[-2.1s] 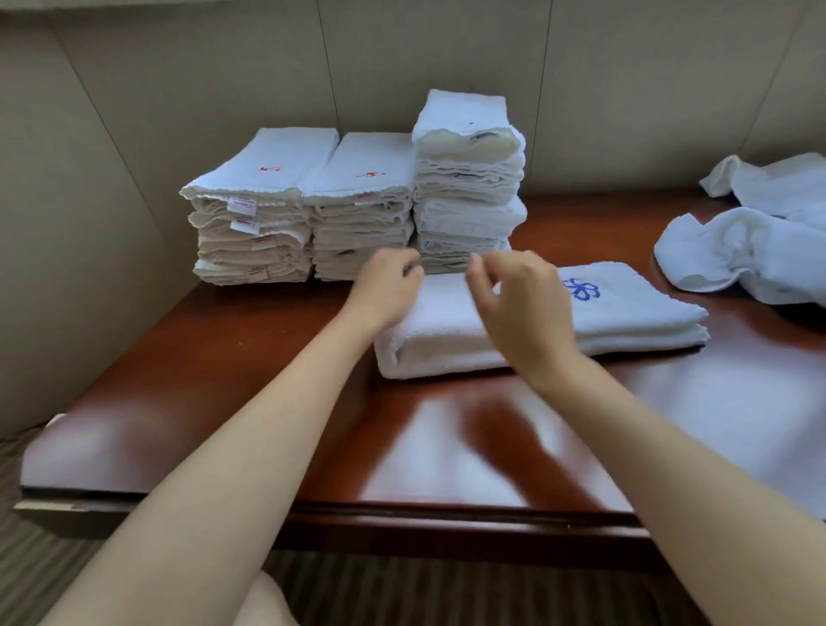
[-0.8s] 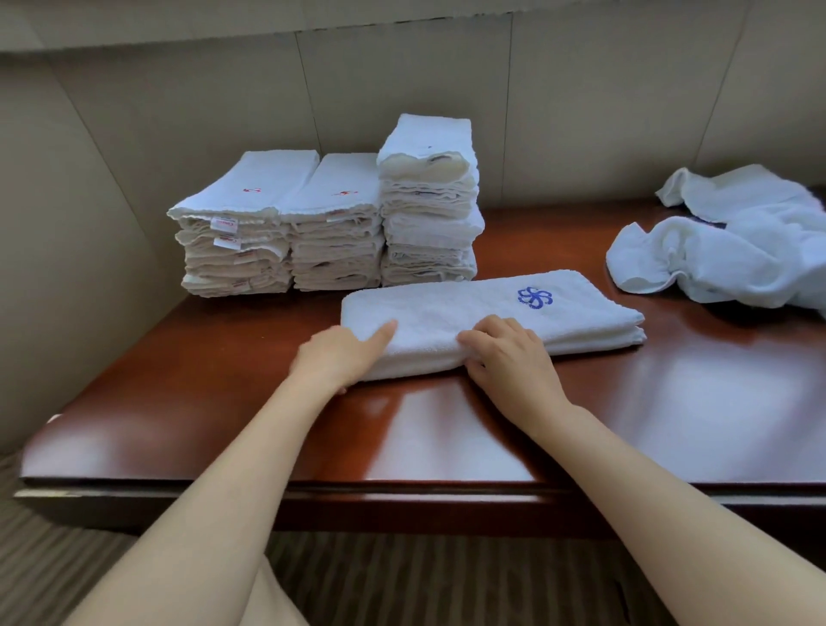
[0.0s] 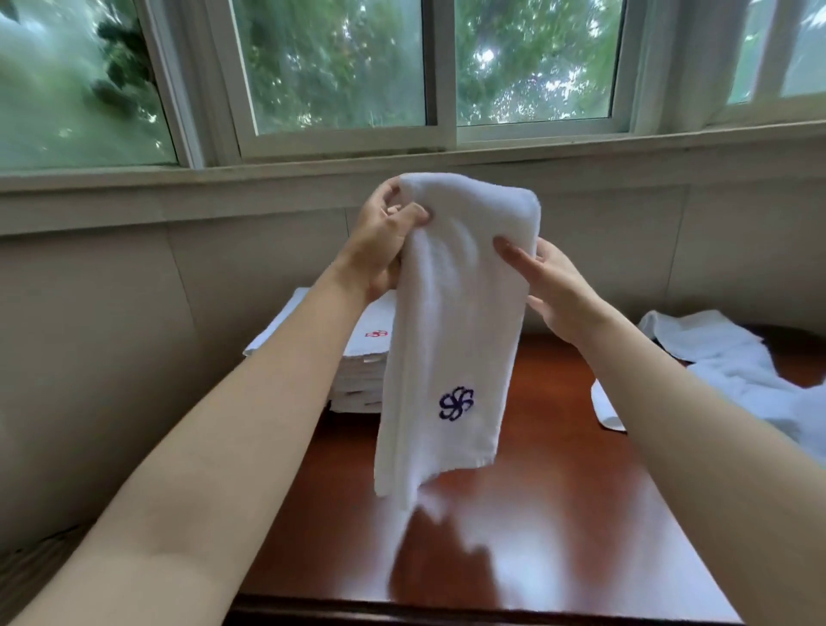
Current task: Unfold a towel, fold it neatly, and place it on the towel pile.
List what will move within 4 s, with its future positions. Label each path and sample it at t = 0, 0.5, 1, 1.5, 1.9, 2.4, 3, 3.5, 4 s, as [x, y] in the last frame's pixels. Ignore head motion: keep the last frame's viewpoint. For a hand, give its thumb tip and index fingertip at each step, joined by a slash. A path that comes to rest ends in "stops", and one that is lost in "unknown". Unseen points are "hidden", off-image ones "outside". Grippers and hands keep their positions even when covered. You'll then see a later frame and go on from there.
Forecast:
white towel with blue flower logo: [454, 329] [436, 331] [450, 240] [446, 285] stops
white towel with red flower logo: [755, 400] hidden hidden hidden hidden [715, 411] [674, 415] [634, 447] [529, 471]
left hand: [425, 215]/[424, 184] [404, 309]/[423, 328] [413, 256]/[422, 264] [435, 301]/[439, 313] [427, 299]/[414, 295] [569, 411]/[564, 398] [506, 452]/[498, 437] [489, 487]/[485, 444] [325, 455]/[316, 439]
right hand: [490, 236]/[494, 243] [434, 216]/[438, 215] [457, 155]/[460, 152] [451, 287]/[466, 284] [454, 299]/[455, 310] [654, 433]/[657, 411] [618, 442]/[623, 418] [501, 481]/[512, 491] [438, 484]/[431, 438]

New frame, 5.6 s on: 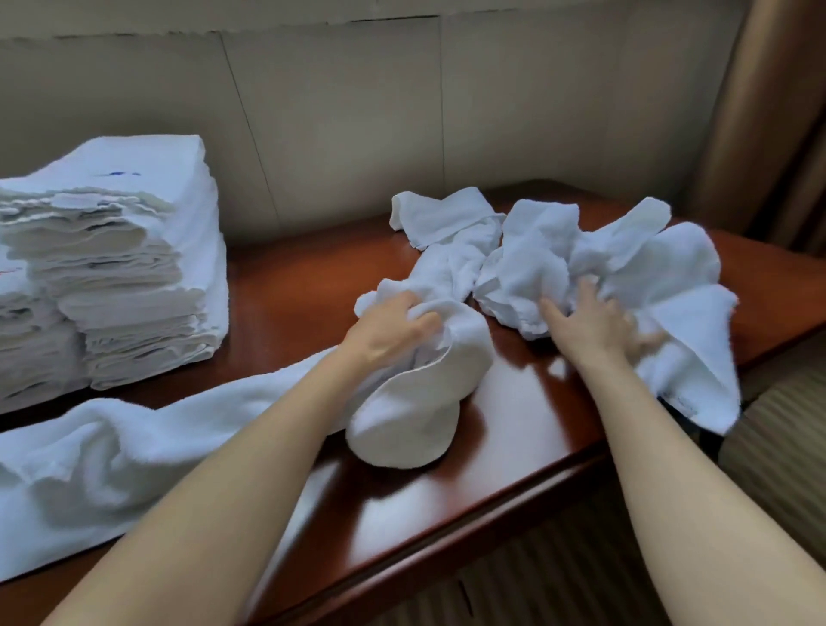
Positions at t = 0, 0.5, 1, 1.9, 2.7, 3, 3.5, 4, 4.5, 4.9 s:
white towel with red flower logo: [226, 419] [262, 391] [93, 509] [49, 500] [179, 438] [154, 452] outside [63, 548] outside [72, 612]
heap of crumpled white towels: [600, 271] [527, 237] [339, 301] stops
left hand: [446, 309]/[432, 317] [453, 279]/[444, 292] [286, 395]/[298, 405] outside outside outside outside outside outside outside
right hand: [545, 299]/[578, 285] [484, 259]/[496, 249] [282, 383]/[291, 386] [62, 502]/[62, 444] [27, 529]/[52, 507] [11, 495]/[11, 441] outside outside [213, 418]/[216, 380] [243, 438]/[263, 454]

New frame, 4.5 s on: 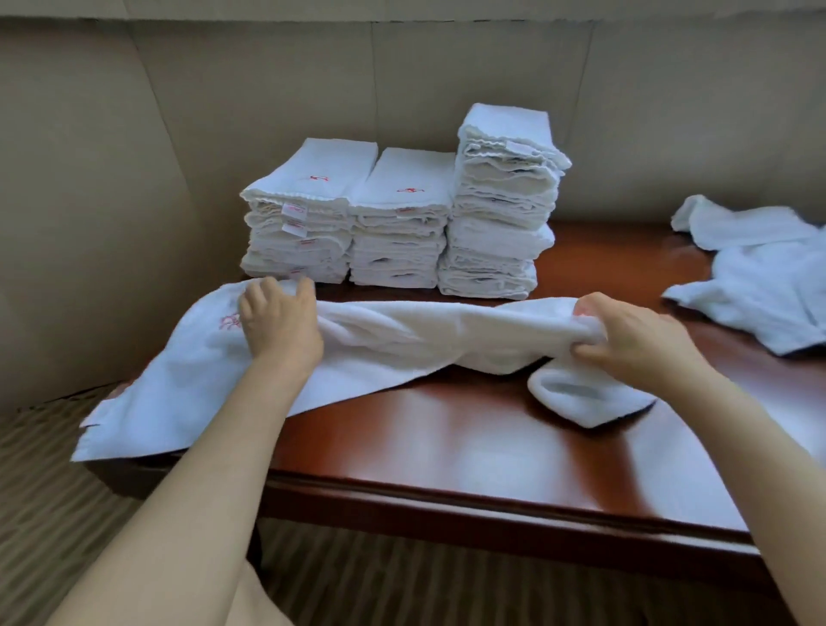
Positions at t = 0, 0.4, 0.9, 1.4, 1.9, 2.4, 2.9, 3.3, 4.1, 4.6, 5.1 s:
white towel with red flower logo: [394, 342] [472, 434] [511, 375] [513, 412] [463, 438] [441, 429] [437, 436] [449, 433] [490, 422] stops
left hand: [300, 318]/[303, 289] [424, 376]/[445, 382] [516, 374]/[517, 354] [512, 439]/[527, 443] [268, 340]/[255, 359] [242, 326]/[235, 315] [287, 309]/[281, 298] [332, 303]/[326, 290] [614, 387]/[602, 352] [817, 561]/outside [601, 373]/[574, 333]
right hand: [574, 348]/[577, 320] [657, 373]/[663, 393] [666, 406]/[650, 365] [650, 305]/[632, 282] [412, 369]/[420, 374] [389, 339]/[404, 322] [328, 366]/[339, 334] [396, 324]/[393, 303] [719, 384]/[727, 369] [714, 379]/[732, 354] [672, 354]/[669, 331]

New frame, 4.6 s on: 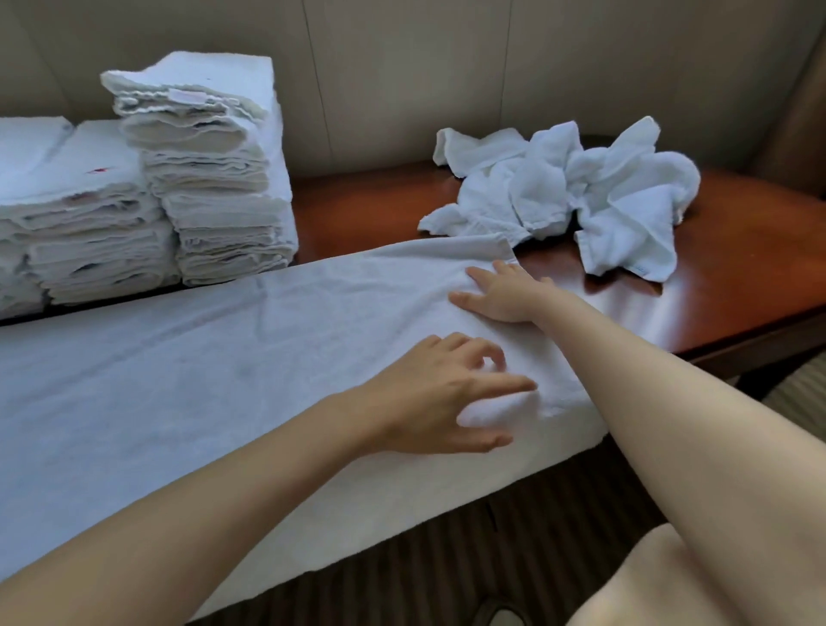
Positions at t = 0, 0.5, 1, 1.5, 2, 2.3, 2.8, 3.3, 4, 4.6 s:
white towel with red flower logo: [284, 387] [284, 387] [284, 387] [248, 393] [227, 373] [219, 409] [244, 420] [238, 428] [235, 433] [234, 426]
left hand: [504, 428]/[522, 382] [349, 322]/[332, 289] [38, 341]/[66, 333] outside outside outside outside [273, 347]/[295, 337] [276, 355]/[302, 339] [266, 359]/[277, 334]
right hand: [448, 295]/[468, 267] [411, 283]/[411, 262] [238, 306]/[227, 310] [206, 304]/[197, 288] [272, 243]/[267, 234] [277, 288]/[269, 274] [349, 323]/[336, 320] [439, 284]/[419, 278] [501, 268]/[491, 259] [440, 329]/[420, 331]

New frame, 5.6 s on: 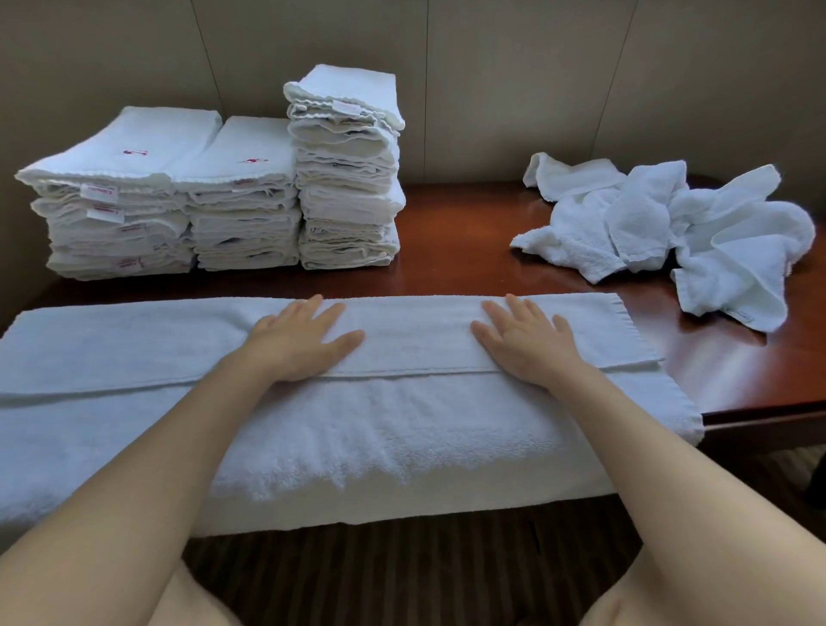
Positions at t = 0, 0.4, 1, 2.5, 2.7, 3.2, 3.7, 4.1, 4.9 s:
white towel with red flower logo: [348, 394] [348, 394] [348, 394] [348, 394] [347, 375] [333, 383] [324, 341] [304, 339] [330, 340]
left hand: [359, 334]/[345, 302] [273, 324]/[260, 298] [74, 338]/[52, 322] [108, 520]/[87, 478] [119, 488]/[120, 421] [19, 423]/[111, 364] outside/[24, 289] outside/[28, 280] [371, 290]/[375, 298]
right hand: [477, 323]/[480, 303] [421, 313]/[409, 283] [253, 339]/[255, 321] [139, 471]/[146, 458] [187, 386]/[186, 384] [150, 466]/[149, 432] [354, 303]/[336, 306] [374, 284]/[363, 283] [499, 344]/[490, 329]

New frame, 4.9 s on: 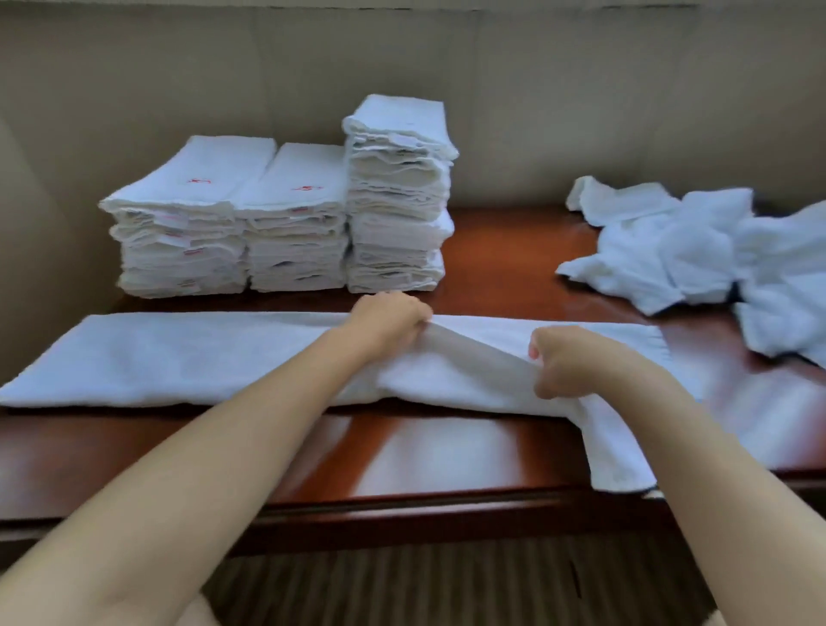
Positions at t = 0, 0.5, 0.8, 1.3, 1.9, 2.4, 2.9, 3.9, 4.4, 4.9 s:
white towel with red flower logo: [381, 368] [408, 360] [411, 360] [397, 354] [397, 354] [332, 355] [344, 352] [350, 350] [412, 352] [485, 353]
left hand: [422, 318]/[424, 325] [450, 314]/[427, 326] [458, 306]/[434, 298] [405, 367]/[392, 329] [193, 318]/[198, 312] [182, 290]/[181, 291] [164, 338]/[150, 318] [40, 364]/[28, 368] [399, 216]/[355, 116] [441, 279]/[432, 236]
right hand: [556, 381]/[544, 363] [654, 325]/[641, 321] [662, 338]/[651, 309] [470, 354]/[475, 321] [319, 326]/[313, 320] [311, 305]/[308, 302] [216, 353]/[231, 347] [198, 351]/[205, 347] [433, 194]/[361, 230] [548, 307]/[555, 321]

